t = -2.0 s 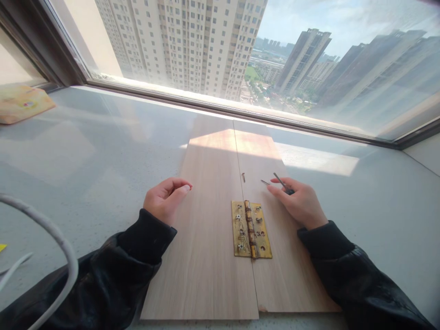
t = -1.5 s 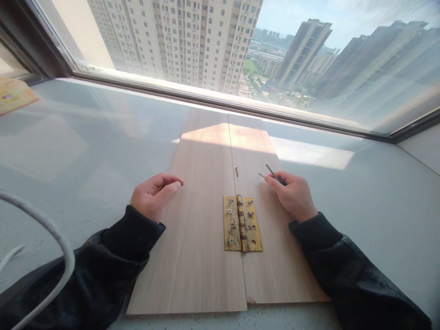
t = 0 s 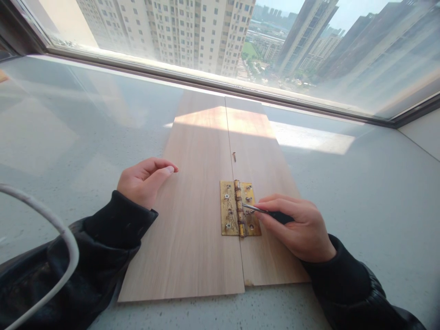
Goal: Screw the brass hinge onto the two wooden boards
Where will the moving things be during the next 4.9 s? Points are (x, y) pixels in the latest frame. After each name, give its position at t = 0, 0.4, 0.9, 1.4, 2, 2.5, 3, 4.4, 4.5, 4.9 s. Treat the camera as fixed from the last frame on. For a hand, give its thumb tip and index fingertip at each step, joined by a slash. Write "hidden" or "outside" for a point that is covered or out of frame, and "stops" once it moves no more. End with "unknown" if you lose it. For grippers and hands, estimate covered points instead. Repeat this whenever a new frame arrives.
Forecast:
black-handled screwdriver: (274, 215) (280, 220) (269, 217) (295, 205) (321, 194) (310, 198) (306, 198) (278, 216) (278, 215) (275, 214)
small metal screw: hidden hidden hidden hidden (305, 184) (293, 190) (289, 194) (253, 211) stops
left hand: (172, 167)/(175, 170) (172, 167)/(175, 170) (172, 168)/(175, 170) (190, 185)/(185, 162) (190, 188)/(187, 168) (213, 249)/(205, 194) (221, 287)/(218, 230) (182, 195)/(155, 222) (183, 196)/(160, 222) (184, 197)/(163, 221)
right hand: (259, 210)/(254, 210) (263, 214)/(263, 221) (254, 215)/(253, 218) unknown

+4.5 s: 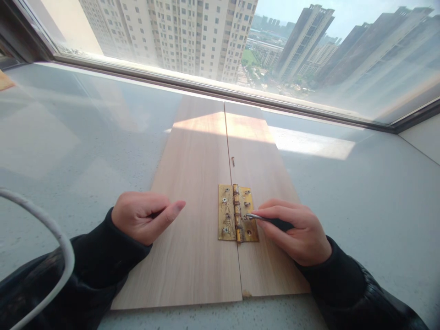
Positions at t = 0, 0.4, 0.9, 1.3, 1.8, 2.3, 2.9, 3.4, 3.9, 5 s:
black-handled screwdriver: (275, 222) (272, 220) (273, 213) (274, 217) (271, 217) (271, 217) (271, 217) (278, 199) hidden (292, 199)
right hand: (259, 218)/(252, 218) (251, 219)/(259, 225) (255, 213)/(257, 215) (258, 215)/(256, 218) (254, 218)/(257, 222) (255, 216)/(254, 217) (254, 216)/(255, 219) (278, 214)/(278, 201) unknown

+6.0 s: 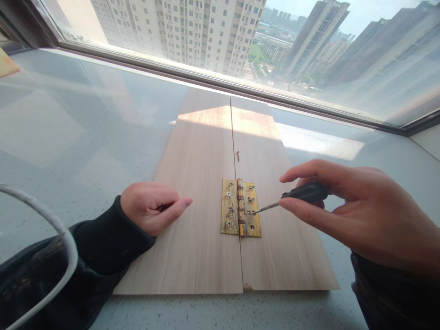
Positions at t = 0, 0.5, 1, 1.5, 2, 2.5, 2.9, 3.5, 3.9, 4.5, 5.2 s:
black-handled screwdriver: (296, 196) (291, 197) (295, 203) (292, 201) (295, 201) (288, 203) (295, 193) (294, 198) (294, 200) stops
right hand: (281, 200)/(281, 191) (292, 205)/(285, 201) (282, 201)/(294, 202) (285, 206)/(285, 202) (287, 202)/(283, 203) (280, 203)/(283, 208) (289, 192)/(288, 195) (287, 196)/(286, 201) (286, 201)/(285, 197) (293, 199)/(293, 198) (304, 202)/(295, 197)

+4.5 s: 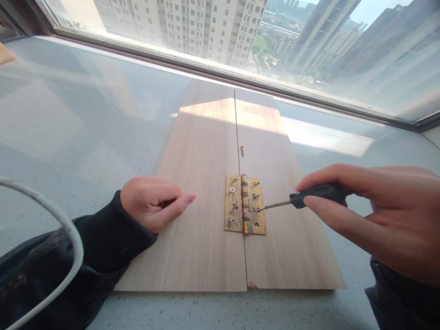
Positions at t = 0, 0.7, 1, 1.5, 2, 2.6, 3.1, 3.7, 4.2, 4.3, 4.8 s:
black-handled screwdriver: (309, 197) (309, 199) (310, 201) (311, 202) (307, 198) (307, 203) (309, 209) (306, 202) (309, 208) (310, 209) (308, 201)
right hand: (305, 197)/(304, 196) (318, 201)/(306, 195) (298, 197)/(304, 198) (318, 210)/(310, 197) (307, 198)/(299, 183) (304, 215)/(311, 198) (324, 222)/(306, 197) (296, 206)/(300, 194) unknown

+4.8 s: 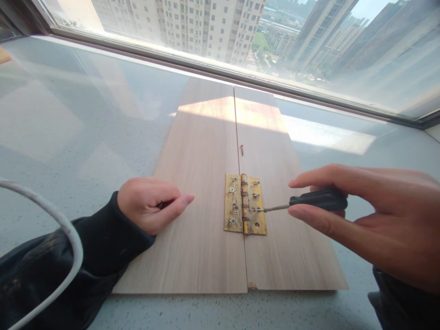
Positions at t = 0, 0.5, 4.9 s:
right hand: (291, 210)/(298, 195) (303, 216)/(316, 203) unknown

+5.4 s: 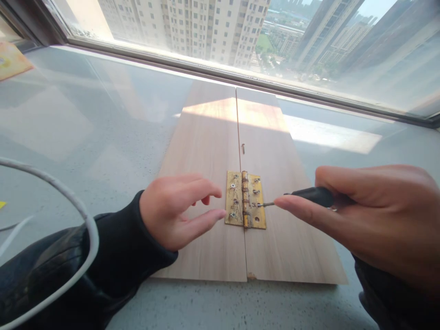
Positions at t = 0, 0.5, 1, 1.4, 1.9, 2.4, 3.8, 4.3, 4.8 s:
black-handled screwdriver: (305, 198) (301, 204) (299, 196) (322, 212) (311, 205) (302, 198) hidden (291, 191) hidden
left hand: (220, 204)/(217, 200) (346, 226)/(320, 198) (325, 213)/(320, 194) (333, 217)/(362, 216) (382, 196)/(340, 223) (354, 190)/(340, 202) (343, 179)/(341, 203) (328, 180)/(310, 196) (352, 192)/(361, 216)
right hand: (280, 201)/(360, 217) (304, 214)/(289, 218) (332, 182)/(331, 205) (318, 178)/(317, 194) (315, 180)/(319, 199) (315, 180)/(317, 198) (313, 181)/(316, 199) stops

